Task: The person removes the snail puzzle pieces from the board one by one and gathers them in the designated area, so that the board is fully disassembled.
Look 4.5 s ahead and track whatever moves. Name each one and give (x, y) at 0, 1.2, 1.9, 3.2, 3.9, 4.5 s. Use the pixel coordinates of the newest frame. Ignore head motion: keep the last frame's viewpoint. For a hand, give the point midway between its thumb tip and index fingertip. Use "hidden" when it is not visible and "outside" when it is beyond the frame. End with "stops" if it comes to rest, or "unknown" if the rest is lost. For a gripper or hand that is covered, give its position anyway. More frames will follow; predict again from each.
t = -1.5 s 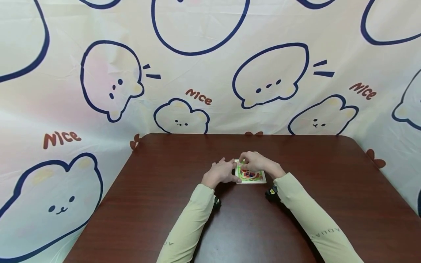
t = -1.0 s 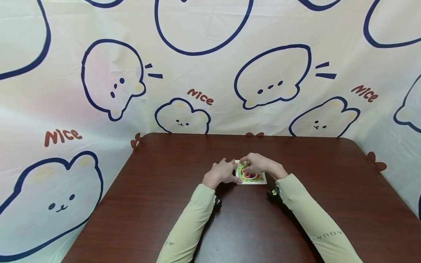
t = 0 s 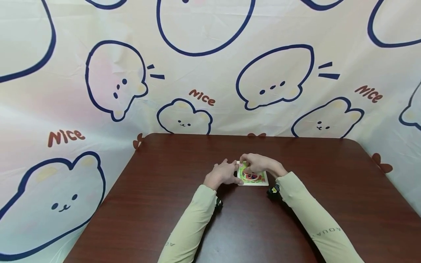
light green corner puzzle piece: (243, 166) (243, 165) (243, 166) (243, 165) (246, 163) (258, 165)
left hand: (238, 174) (238, 175) (237, 179) (234, 185) (237, 181) (236, 179)
right hand: (237, 168) (237, 166) (239, 165) (239, 162) (241, 162) (254, 164)

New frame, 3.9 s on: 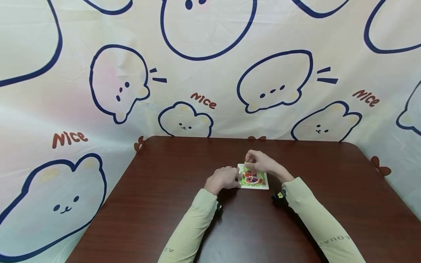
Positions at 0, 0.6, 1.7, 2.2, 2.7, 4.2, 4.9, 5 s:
light green corner puzzle piece: (247, 165) (259, 167) (283, 170) (283, 171) (282, 171) hidden hidden hidden
right hand: (242, 164) (255, 166) (278, 168) (278, 168) (277, 168) (249, 169) stops

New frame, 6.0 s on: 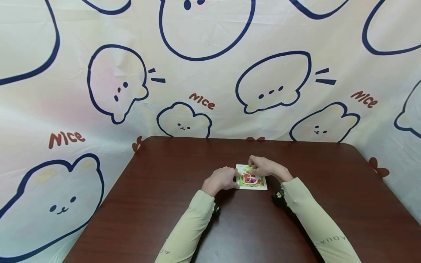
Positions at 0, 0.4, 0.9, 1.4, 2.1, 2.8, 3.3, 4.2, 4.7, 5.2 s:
green edge puzzle piece: (249, 169) (249, 169) (249, 168) (250, 168) (250, 168) (252, 168) (254, 168) (268, 166) (287, 168) (290, 171)
right hand: (245, 169) (245, 169) (245, 168) (245, 169) (246, 170) (248, 172) (250, 170) (266, 168) (284, 168) (288, 171)

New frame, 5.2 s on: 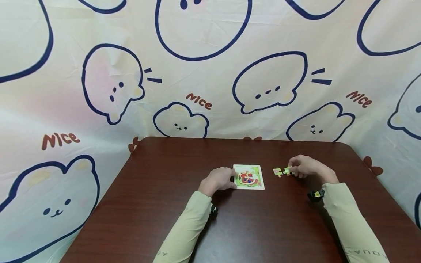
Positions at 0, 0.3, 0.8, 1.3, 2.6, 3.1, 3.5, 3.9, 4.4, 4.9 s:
right hand: (285, 170) (286, 170) (286, 167) (272, 161) (250, 171) stops

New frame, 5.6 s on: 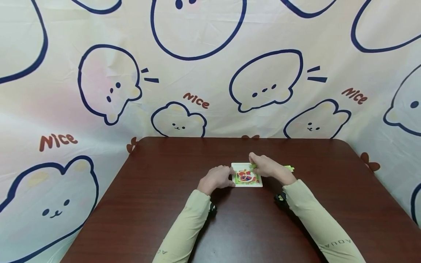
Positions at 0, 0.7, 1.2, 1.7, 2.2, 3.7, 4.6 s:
green corner puzzle piece: (253, 165) (262, 162) (273, 162) (287, 161) (296, 163) (300, 169) hidden
right hand: (248, 168) (258, 162) (269, 162) (283, 160) (290, 163) (295, 165) (265, 158)

